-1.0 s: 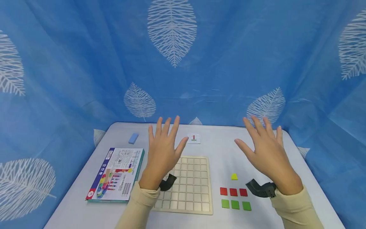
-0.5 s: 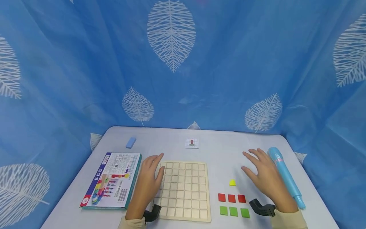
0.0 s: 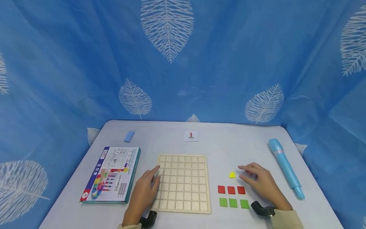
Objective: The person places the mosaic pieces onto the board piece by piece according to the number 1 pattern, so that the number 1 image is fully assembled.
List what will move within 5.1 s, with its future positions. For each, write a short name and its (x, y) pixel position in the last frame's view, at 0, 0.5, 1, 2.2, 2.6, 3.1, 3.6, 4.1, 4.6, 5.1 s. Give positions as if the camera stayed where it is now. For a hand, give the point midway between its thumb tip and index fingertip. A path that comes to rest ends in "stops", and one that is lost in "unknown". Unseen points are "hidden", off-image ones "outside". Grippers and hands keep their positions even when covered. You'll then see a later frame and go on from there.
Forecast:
yellow mosaic piece: (232, 175) (232, 175) (232, 174) (235, 171) (230, 166) (216, 163) (202, 163) (193, 162) (186, 162) (179, 164)
right hand: (241, 173) (237, 175) (236, 176) (240, 172) (235, 167) (221, 164) (206, 163) (196, 163) (189, 163) (182, 164)

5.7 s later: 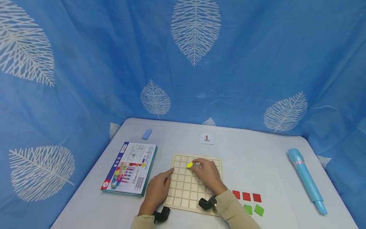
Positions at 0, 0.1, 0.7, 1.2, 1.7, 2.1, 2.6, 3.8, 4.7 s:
right hand: (192, 165) (192, 165) (192, 166) (192, 166) (192, 166) (193, 167) (201, 172) (260, 195) (263, 201)

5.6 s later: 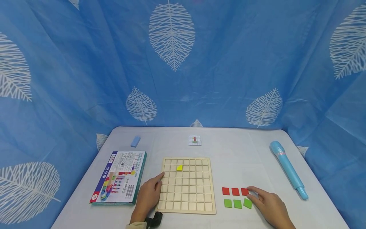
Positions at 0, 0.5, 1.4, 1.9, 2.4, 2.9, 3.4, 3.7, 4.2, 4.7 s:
red square tile: (245, 191) (245, 192) (242, 185) (235, 178) (225, 171) (212, 165) (201, 165) (198, 166) (191, 165) (187, 167)
right hand: (250, 194) (250, 195) (246, 187) (240, 181) (228, 173) (215, 167) (204, 167) (201, 167) (194, 167) (190, 168)

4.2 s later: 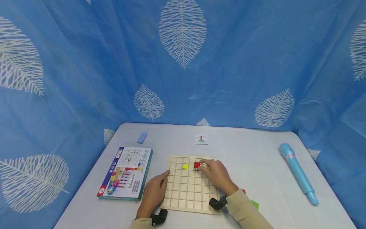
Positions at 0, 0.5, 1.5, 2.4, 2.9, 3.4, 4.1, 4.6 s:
right hand: (200, 166) (196, 167) (194, 168) (197, 167) (212, 164) (234, 180) (245, 195) (246, 195)

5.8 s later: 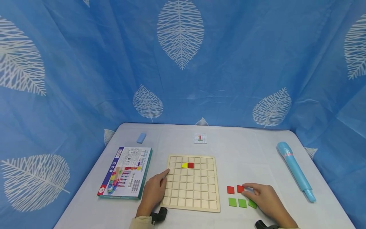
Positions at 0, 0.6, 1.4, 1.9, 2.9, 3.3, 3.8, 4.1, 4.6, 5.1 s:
red square tile: (241, 189) (238, 184) (218, 183) (208, 180) (198, 174) (193, 173) (191, 170) stops
right hand: (244, 191) (241, 186) (221, 184) (211, 182) (200, 175) (196, 174) (194, 172) stops

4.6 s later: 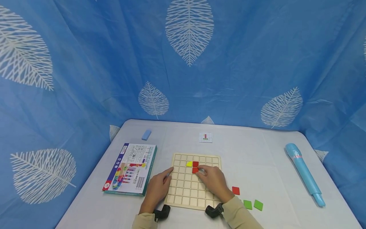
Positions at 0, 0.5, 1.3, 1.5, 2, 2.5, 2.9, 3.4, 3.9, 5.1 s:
right hand: (197, 172) (197, 171) (205, 167) (214, 165) (234, 171) (246, 180) (245, 188) (242, 193) stops

